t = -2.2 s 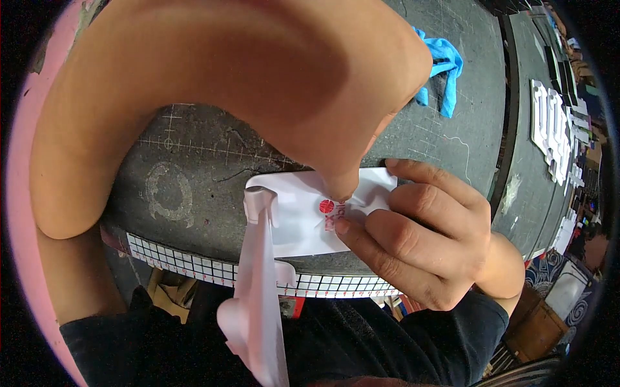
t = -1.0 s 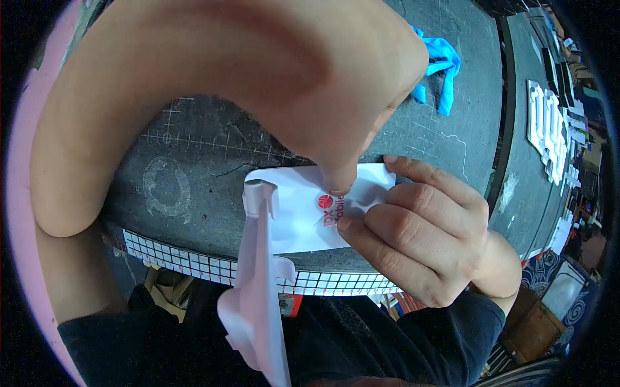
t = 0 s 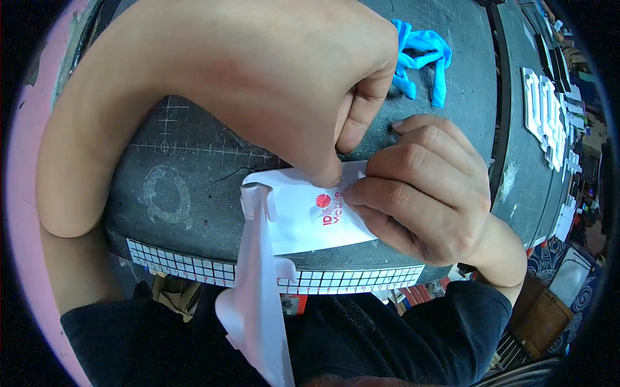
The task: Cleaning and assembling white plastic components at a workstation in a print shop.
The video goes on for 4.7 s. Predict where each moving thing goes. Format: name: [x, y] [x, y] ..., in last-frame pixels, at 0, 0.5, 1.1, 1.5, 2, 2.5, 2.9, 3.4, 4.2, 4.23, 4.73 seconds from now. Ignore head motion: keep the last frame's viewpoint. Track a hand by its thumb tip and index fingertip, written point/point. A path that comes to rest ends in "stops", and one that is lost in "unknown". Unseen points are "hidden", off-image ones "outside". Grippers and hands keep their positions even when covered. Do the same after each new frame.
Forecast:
left hand: [326, 176]/[343, 148] [326, 180]/[343, 152] [326, 181]/[344, 149] [312, 180]/[332, 150] [334, 185]/[344, 150] [329, 183]/[339, 149] [338, 190]/[346, 151] [331, 182]/[341, 141] [313, 185]/[322, 144] stops
right hand: [362, 207]/[361, 188] [369, 216]/[364, 187] [363, 211]/[366, 195] [361, 212]/[359, 186] [364, 220]/[360, 194] [366, 241]/[357, 203] [366, 242]/[357, 205] [368, 241]/[354, 206] [371, 240]/[353, 206] stops

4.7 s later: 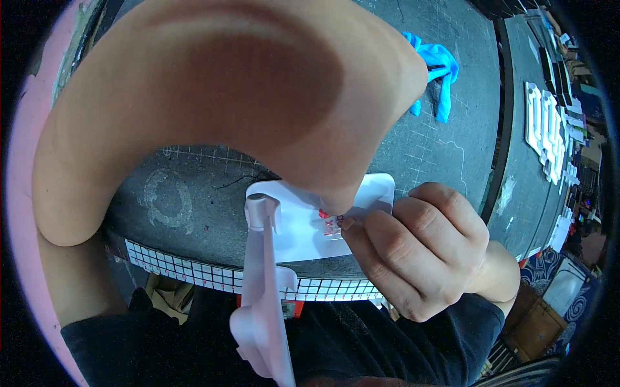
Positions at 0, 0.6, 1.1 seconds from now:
left hand: [318, 198]/[326, 155] [321, 204]/[330, 162] [328, 204]/[339, 167]

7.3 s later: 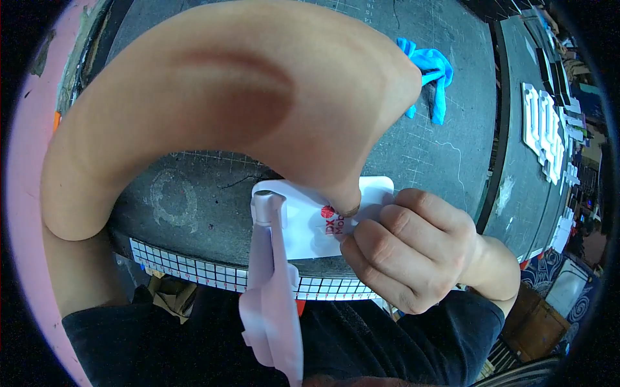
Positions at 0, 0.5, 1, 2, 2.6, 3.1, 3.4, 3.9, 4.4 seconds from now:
white folding phone stand: hidden hidden [300, 227] [308, 210] [308, 210] [308, 197] [293, 211] [288, 209] [301, 214]
blue cloth: [432, 71] [432, 71] [432, 71] [432, 71] [383, 63] [397, 108] [314, 207] [312, 222] [364, 201]
small clear transfer film: [338, 227] [343, 236] [332, 266] [497, 175] hidden hidden hidden hidden hidden
right hand: [364, 248]/[353, 237] [362, 255]/[358, 248] [368, 279]/[366, 276] [500, 183]/[503, 185] [375, 86]/[363, 33] [407, 120]/[400, 103] [354, 217]/[345, 206] [351, 214]/[336, 226] [371, 212]/[382, 222]

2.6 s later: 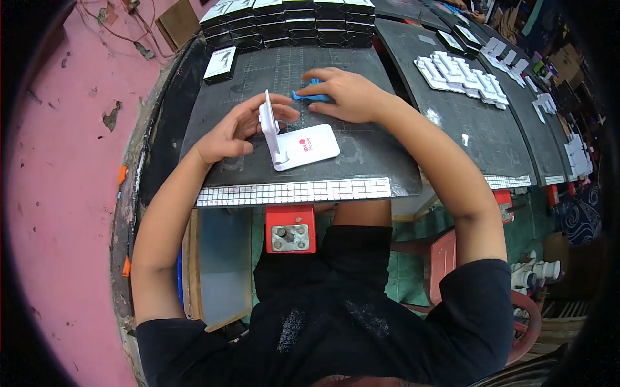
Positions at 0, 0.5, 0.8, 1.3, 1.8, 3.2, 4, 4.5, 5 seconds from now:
white folding phone stand: [293, 145] [295, 148] [287, 149] [285, 150] [290, 149] [277, 145] [293, 136] [290, 139] [301, 143]
blue cloth: [312, 93] [316, 100] [296, 145] [300, 159] [311, 127] [297, 154] [316, 59] [341, 85] [341, 85]
left hand: [255, 153]/[288, 105] [286, 180]/[296, 128] [291, 179]/[292, 126] [290, 183]/[293, 129] [288, 180]/[293, 129] [286, 182]/[290, 121] [280, 165]/[291, 107] [274, 155]/[283, 104] [275, 149]/[285, 102]
right hand: [313, 103]/[299, 85] [324, 103]/[314, 97] [318, 149]/[308, 138] [321, 156]/[310, 154] [318, 134]/[318, 128] [312, 154]/[301, 152] [326, 82]/[319, 78] [281, 136]/[274, 108] [327, 158]/[337, 145]

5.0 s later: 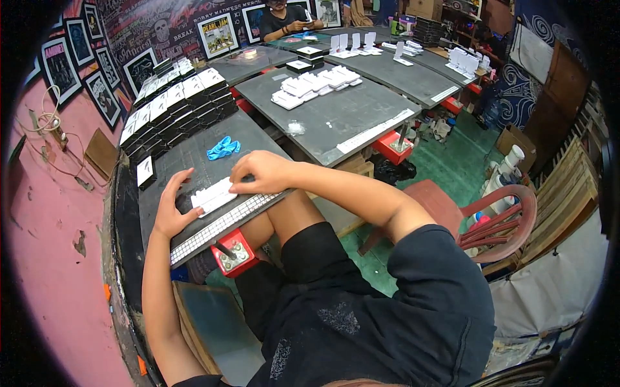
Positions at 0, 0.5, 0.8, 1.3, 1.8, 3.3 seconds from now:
black and white product box: [309, 53] [309, 53] [308, 53] [310, 46] [223, 59] [184, 162]
left hand: [202, 211]/[194, 176] [204, 213]/[207, 190] [216, 222]/[213, 194] [222, 226]/[218, 199] [216, 214]/[207, 174] [191, 175]/[174, 142]
right hand: [232, 195]/[238, 185] [306, 66]/[306, 62] [316, 58]/[319, 51] [313, 54]/[320, 42] [243, 67]/[236, 33] [198, 147]/[200, 135]

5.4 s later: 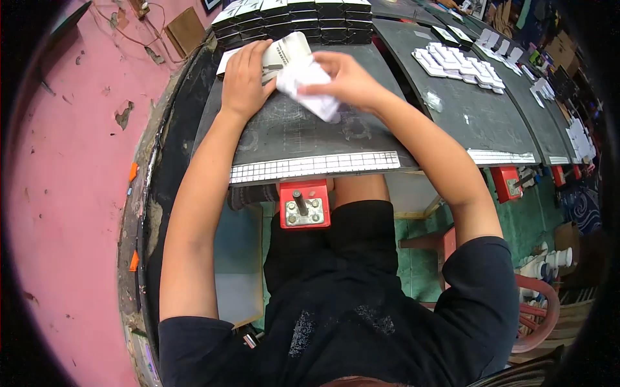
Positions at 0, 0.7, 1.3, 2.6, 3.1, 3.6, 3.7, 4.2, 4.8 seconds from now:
white folding phone stand: [310, 89] [331, 44] [307, 59] hidden hidden hidden hidden hidden hidden
black and white product box: [276, 60] [295, 69] [292, 69] [290, 72] [284, 69] [230, 51] [233, 54] stops
left hand: [279, 74]/[270, 40] [302, 85]/[292, 42] [300, 83]/[287, 39] [297, 85]/[290, 37] [293, 82]/[288, 38] [239, 57]/[220, 46] [239, 58]/[220, 48] [230, 77]/[225, 59] [230, 76]/[221, 64]
right hand: [301, 88]/[299, 69] [325, 49]/[339, 40] [313, 68]/[306, 54] [310, 69]/[305, 60] [297, 85]/[295, 53] [298, 105]/[292, 75] [297, 108]/[291, 82] [290, 133]/[282, 117] [299, 156]/[282, 120]

